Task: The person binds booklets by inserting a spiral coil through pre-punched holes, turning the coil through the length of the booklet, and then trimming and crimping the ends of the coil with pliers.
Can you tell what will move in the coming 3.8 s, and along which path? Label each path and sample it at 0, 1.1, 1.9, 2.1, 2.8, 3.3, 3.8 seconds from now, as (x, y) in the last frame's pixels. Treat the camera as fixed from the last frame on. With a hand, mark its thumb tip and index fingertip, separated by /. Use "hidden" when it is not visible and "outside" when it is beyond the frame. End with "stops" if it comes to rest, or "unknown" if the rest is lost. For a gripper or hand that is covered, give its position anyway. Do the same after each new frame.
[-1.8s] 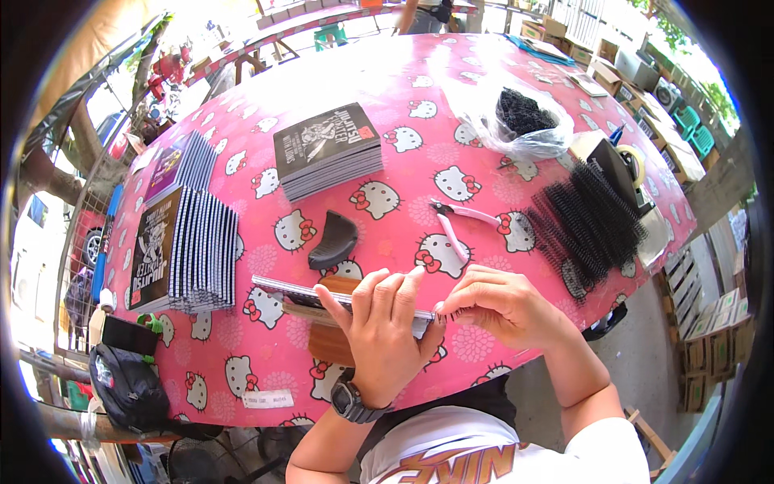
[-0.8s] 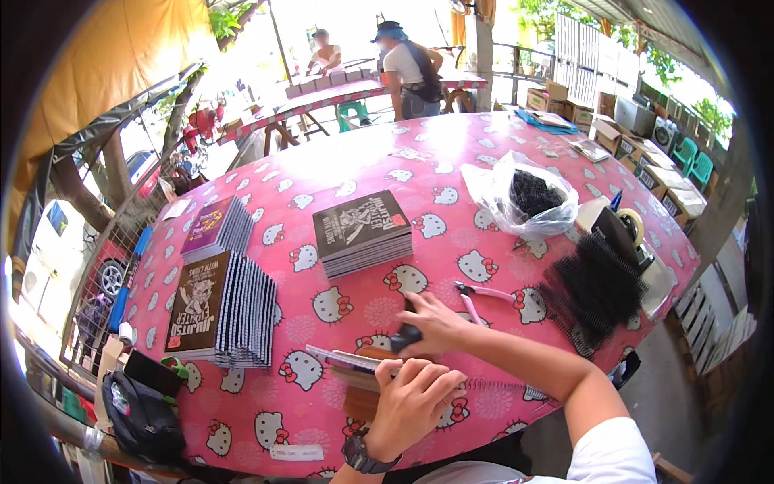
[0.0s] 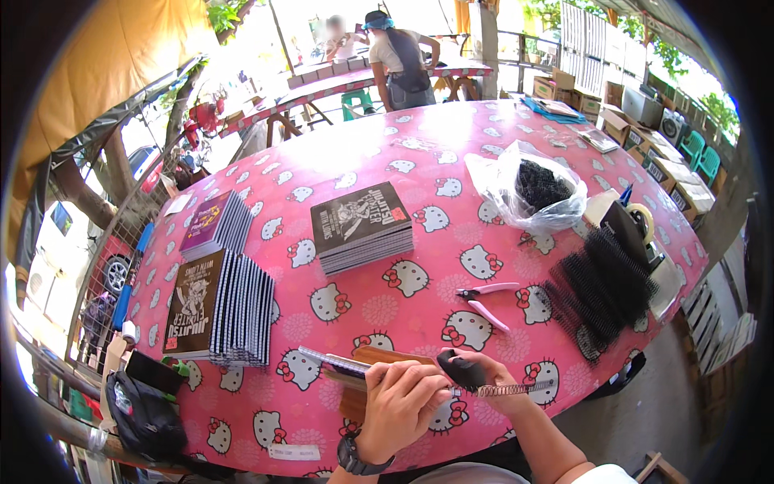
black spiral coil: (508, 390) (504, 391) (472, 395) (445, 384) (419, 375) (415, 377) (397, 373)
curved black rubber pad: (462, 369) (466, 367) (421, 375) (425, 369) (393, 356) (362, 361) (330, 352)
left hand: (448, 392)/(444, 380) (427, 389)/(408, 378) (405, 384)/(374, 366) (370, 361)/(323, 336) (337, 360)/(320, 330) (335, 355)/(319, 324) (322, 348)/(317, 324)
right hand: (476, 394)/(456, 355) (500, 387)/(463, 368) (444, 381)/(427, 362) (454, 380)/(429, 361) (414, 365)/(391, 347) (384, 363)/(370, 340) (358, 349)/(351, 331)

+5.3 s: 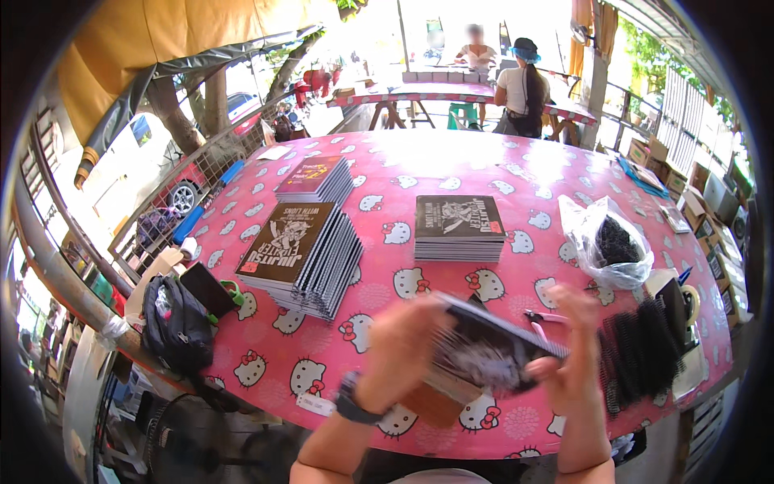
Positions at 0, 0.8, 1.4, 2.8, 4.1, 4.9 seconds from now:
black Jiujitsu Fighter booklet: (490, 347) (290, 229) (287, 237) stops
black Jiujitsu Fighter booklet: (458, 217) (458, 217) (458, 217) (425, 334) (425, 344) (425, 346)
black spiral coil: (508, 327) (315, 236) (316, 243) stops
black spiral coil: hidden hidden hidden hidden (524, 370) (504, 375)
left hand: (417, 314)/(426, 305) (300, 253)/(283, 233) (404, 224)/(394, 223) (365, 335)/(353, 325) (493, 370)/(490, 336) (474, 376)/(480, 367)
right hand: (538, 340)/(553, 306) (538, 359)/(540, 355) (526, 364)/(528, 361) (481, 383)/(486, 373) (536, 369)/(531, 349) (511, 378)/(502, 365)

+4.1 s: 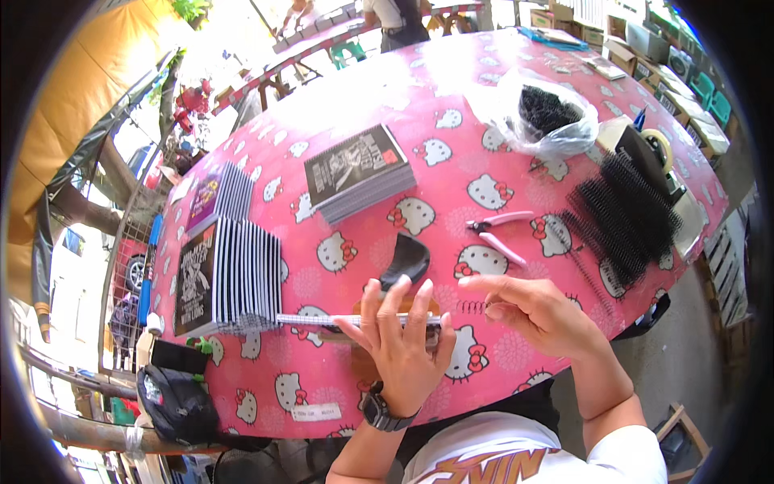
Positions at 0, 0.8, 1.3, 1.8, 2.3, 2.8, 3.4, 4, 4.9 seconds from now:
black Jiujitsu Fighter booklet: (357, 322) (350, 329) (353, 338) (357, 325) (356, 327) (351, 329) (346, 335) (371, 327) (372, 327)
black spiral coil: (481, 309) (459, 323) (461, 345) (496, 332) (495, 338) (503, 338) (507, 359) (469, 326) (443, 325)
curved black rubber pad: (408, 261) (408, 261) (408, 261) (408, 261) (441, 279) (493, 313) (463, 299) (463, 291) (431, 300)
left hand: (449, 317)/(426, 283) (426, 336)/(426, 325) (421, 346)/(427, 345) (445, 338)/(433, 325) (452, 341)/(447, 332) (456, 346)/(444, 333) (444, 347)/(439, 334) (428, 334)/(396, 322) (426, 330)/(387, 309)
right hand: (496, 301)/(479, 281) (470, 322)/(450, 314) (487, 339)/(451, 333) (446, 287)/(436, 270) (444, 308)/(434, 265) (530, 293)/(485, 295) (487, 312)/(455, 284) (497, 306)/(466, 292) (450, 308)/(439, 291)

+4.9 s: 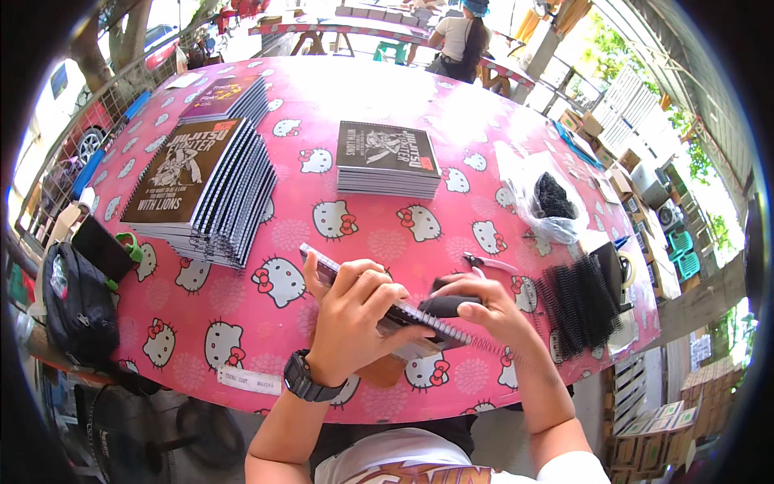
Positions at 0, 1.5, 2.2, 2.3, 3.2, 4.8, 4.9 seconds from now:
black Jiujitsu Fighter booklet: (387, 307) (390, 304) (394, 303) (394, 302) (436, 331) (454, 269) (463, 249)
black spiral coil: (450, 329) (448, 324) (427, 307) (426, 304) (445, 305) (533, 283) (538, 276)
curved black rubber pad: (451, 302) (423, 289) (377, 258) (378, 244) (459, 269) stops
left hand: (429, 329)/(403, 296) (360, 284)/(330, 236) (340, 269)/(326, 236) (342, 272)/(328, 237) (440, 315)/(440, 294) (385, 277)/(388, 259) (365, 282)/(361, 248)
right hand: (472, 314)/(446, 299) (412, 293)/(398, 267) (393, 258)/(373, 244) (397, 250)/(374, 244) (447, 324)/(464, 298) (575, 217)/(555, 206) (592, 206)/(573, 168)

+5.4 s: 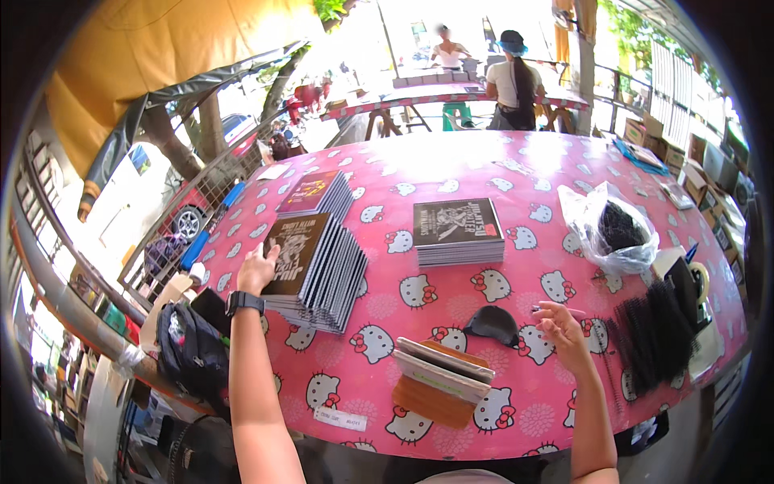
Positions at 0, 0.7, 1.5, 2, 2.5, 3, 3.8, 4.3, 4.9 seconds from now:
black Jiujitsu Fighter booklet: (457, 221) (457, 221) (488, 300) (475, 314) (435, 354) (420, 363) (435, 349) (431, 344) (425, 346)
black spiral coil: (608, 375) (608, 375) (608, 375) (608, 375) (608, 375) (611, 353) (520, 374) (516, 368) (518, 396)
left hand: (279, 245)/(260, 241) (410, 228)/(405, 230) (406, 327)/(406, 311) (404, 336)/(403, 326) (378, 343)/(376, 306) (338, 318)/(348, 299) (495, 376)/(493, 350) (477, 375)/(485, 365) (489, 391)/(492, 378)
right hand: (545, 320)/(541, 306) (514, 351)/(519, 327) (530, 358)/(543, 329) (519, 368)/(524, 358) (455, 412)/(491, 353) (608, 351)/(611, 342) (505, 388)/(502, 371) (509, 378)/(502, 366) (506, 359)/(495, 340)

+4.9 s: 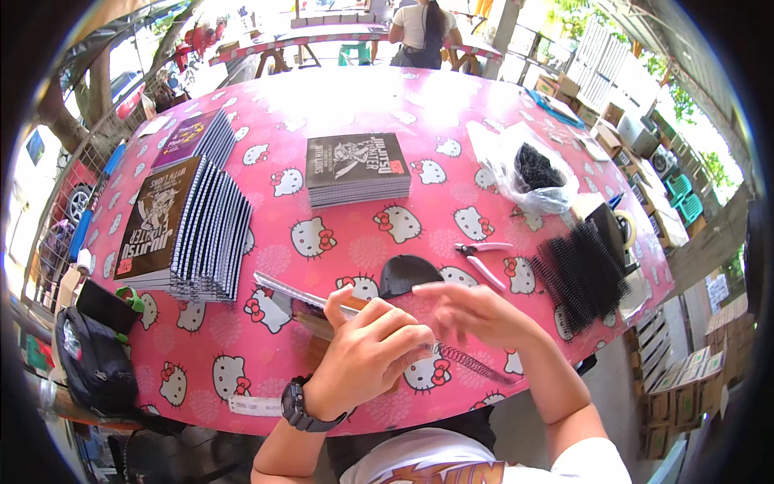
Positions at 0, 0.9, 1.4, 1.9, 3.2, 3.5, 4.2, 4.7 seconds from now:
black Jiujitsu Fighter booklet: (339, 312) (339, 306) (336, 310) (345, 305) (354, 316) (358, 318) (357, 318) (365, 316)
black spiral coil: (474, 364) (468, 361) (463, 367) (479, 354) (415, 346) (414, 357) (381, 360) (363, 354)
curved black rubber pad: (409, 275) (395, 275) (425, 291) (424, 293) (422, 294) (423, 290) (401, 278) (389, 279)
left hand: (427, 355)/(428, 339) (436, 342)/(432, 330) (430, 354)/(434, 338) (432, 360)/(424, 343) (392, 332)/(362, 292) (395, 333)/(361, 275) (314, 297)/(285, 253) (315, 290)/(294, 249)
right hand: (437, 312)/(420, 290) (395, 299)/(389, 261) (419, 319)/(426, 278) (417, 319)/(423, 279) (428, 315)/(417, 292) (446, 314)/(416, 285) (411, 296)/(388, 270) (370, 298)/(362, 272)

